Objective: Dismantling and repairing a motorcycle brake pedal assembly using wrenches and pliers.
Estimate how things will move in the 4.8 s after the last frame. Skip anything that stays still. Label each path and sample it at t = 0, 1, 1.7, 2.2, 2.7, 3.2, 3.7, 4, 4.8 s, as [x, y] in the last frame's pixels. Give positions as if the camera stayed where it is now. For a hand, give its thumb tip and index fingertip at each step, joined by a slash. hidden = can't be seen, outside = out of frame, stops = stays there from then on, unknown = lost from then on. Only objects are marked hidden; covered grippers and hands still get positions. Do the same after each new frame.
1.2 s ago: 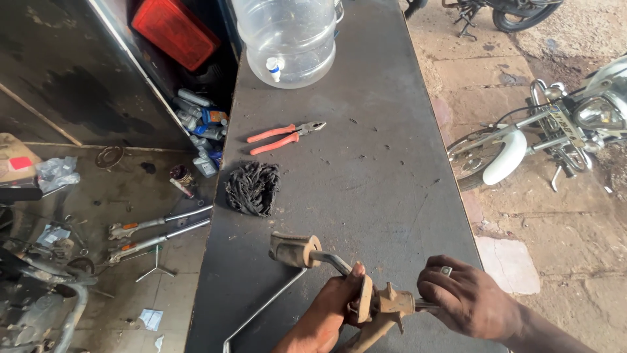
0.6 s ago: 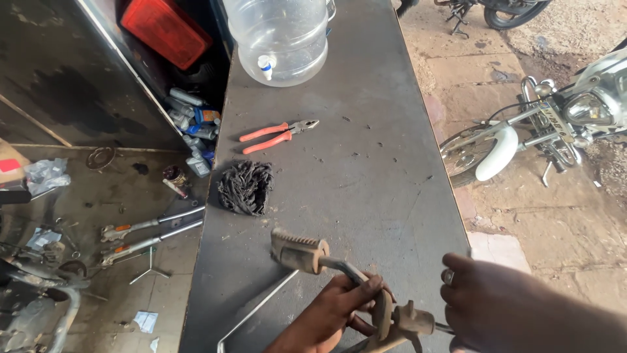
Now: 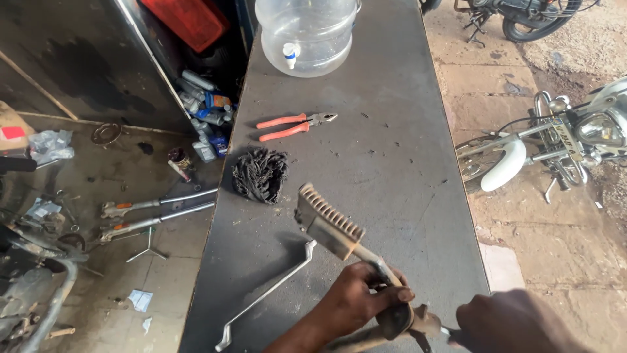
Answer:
footpeg with ribbed rubber pad and metal arm: [359, 251] [341, 247] [334, 252] [323, 247] [327, 246] [329, 247] [326, 244] [324, 245] [311, 238]
rusty curved metal bracket: [402, 331] [395, 318] [390, 321] [385, 310] [394, 313] [396, 315] [394, 315] [389, 315] [392, 321]
silver Allen key: [451, 333] [459, 305] [481, 269] [443, 298] [441, 311] [451, 306] [443, 309] [442, 313] [449, 322]
left hand: [408, 293]/[403, 295] [378, 253]/[370, 294] [372, 258]/[371, 294] [358, 252]/[376, 280] [363, 255]/[382, 280] [366, 256]/[384, 282] [363, 254]/[381, 283] [357, 251]/[378, 279] [338, 241]/[357, 267]
right hand: [456, 344]/[486, 341] [447, 319]/[461, 308] [488, 290]/[463, 269] [458, 309]/[449, 315] [460, 318]/[454, 342] [447, 313]/[444, 317] [442, 314]/[438, 331] [430, 321]/[430, 321] [478, 314]/[474, 300]

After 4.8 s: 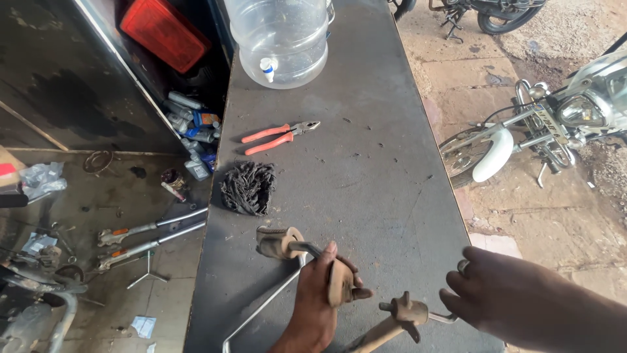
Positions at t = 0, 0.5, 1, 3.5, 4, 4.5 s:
footpeg with ribbed rubber pad and metal arm: [306, 249] [304, 248] [290, 230] [67, 321] stops
rusty curved metal bracket: [394, 325] [390, 324] [387, 279] [317, 263] stops
silver Allen key: [450, 320] [434, 321] hidden hidden hidden hidden
left hand: [332, 250]/[354, 274] [329, 247]/[345, 268] [314, 237]/[319, 260] [134, 323]/[134, 341] outside [113, 339]/[130, 325]
right hand: [476, 309]/[471, 295] [430, 324]/[416, 289] [399, 273]/[391, 255] unknown

